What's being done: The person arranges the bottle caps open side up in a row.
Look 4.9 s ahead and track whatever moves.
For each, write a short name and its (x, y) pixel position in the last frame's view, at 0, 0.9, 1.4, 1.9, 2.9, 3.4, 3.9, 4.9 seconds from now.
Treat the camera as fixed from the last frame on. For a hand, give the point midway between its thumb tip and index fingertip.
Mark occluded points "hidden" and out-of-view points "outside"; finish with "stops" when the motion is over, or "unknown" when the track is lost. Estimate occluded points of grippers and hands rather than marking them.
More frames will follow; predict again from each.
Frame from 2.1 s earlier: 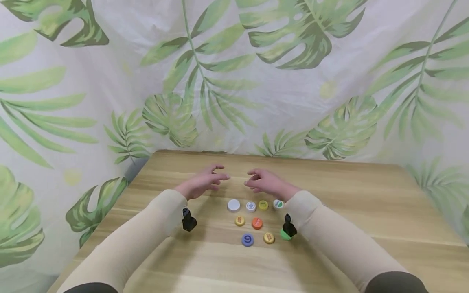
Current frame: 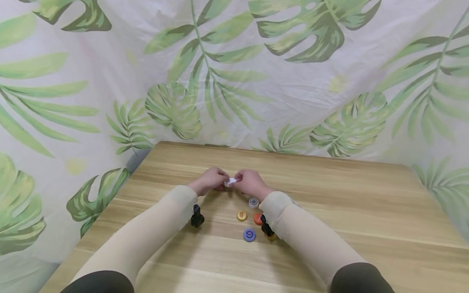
large plain white bottle cap: (231, 181) (224, 172) (226, 162) (226, 169) (225, 182) stops
left hand: (221, 179) (218, 163) (215, 159) (215, 164) (217, 178) stops
right hand: (225, 182) (216, 170) (221, 161) (224, 167) (221, 178) stops

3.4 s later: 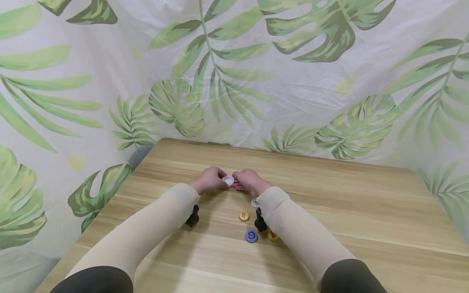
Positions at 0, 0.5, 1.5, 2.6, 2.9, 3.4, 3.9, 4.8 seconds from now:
small white bottle cap with blue print: (254, 203) (254, 203) (254, 203) (254, 203) (254, 203) (252, 203) (245, 188) (241, 180)
right hand: (224, 178) (226, 178) (224, 180) (240, 183) (246, 196) (243, 203) (234, 185) (234, 180)

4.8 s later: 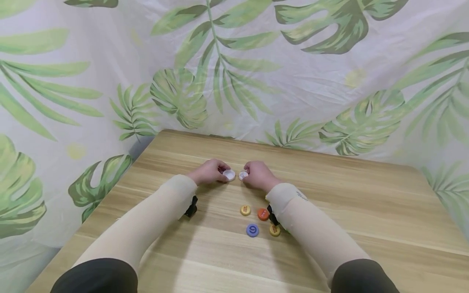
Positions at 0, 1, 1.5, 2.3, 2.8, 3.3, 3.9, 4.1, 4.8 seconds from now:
bright yellow bottle cap: (271, 197) (271, 197) (271, 197) (268, 196) (256, 190) (255, 190) (258, 180) stops
right hand: (236, 174) (233, 177) (246, 173) (259, 193) (249, 191) (248, 190) (249, 180) stops

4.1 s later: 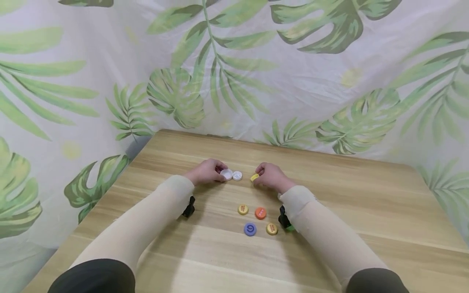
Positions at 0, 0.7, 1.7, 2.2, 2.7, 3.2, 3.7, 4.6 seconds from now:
white bottle cap with green logo: (282, 196) (282, 196) (282, 196) (282, 196) (282, 196) (282, 196) (282, 196) (283, 185)
right hand: (246, 179) (245, 178) (239, 177) (239, 177) (241, 177) (254, 174) (277, 185) (270, 182)

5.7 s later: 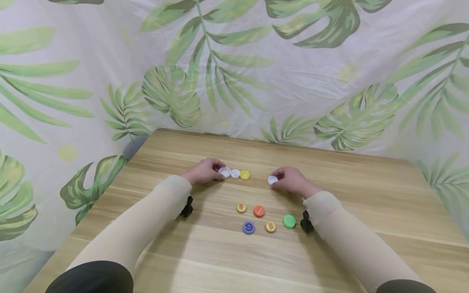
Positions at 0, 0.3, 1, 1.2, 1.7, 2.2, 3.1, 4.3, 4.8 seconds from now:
white bottle cap with green logo: (273, 180) (265, 177) (256, 175) stops
green bottle cap: (289, 221) (289, 221) (279, 219) (279, 219) (278, 219) (278, 219) (283, 211) (273, 183) (272, 179)
right hand: (263, 181) (258, 178) (249, 177) (249, 177) (253, 178) (261, 194) (272, 213) (265, 182) (263, 179)

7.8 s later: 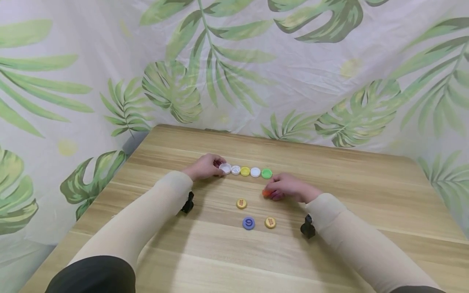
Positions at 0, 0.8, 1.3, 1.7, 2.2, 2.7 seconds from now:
red-orange bottle cap: (267, 193) (281, 183) (285, 179) (280, 177) stops
right hand: (257, 190) (273, 180) (276, 180) (272, 177) stops

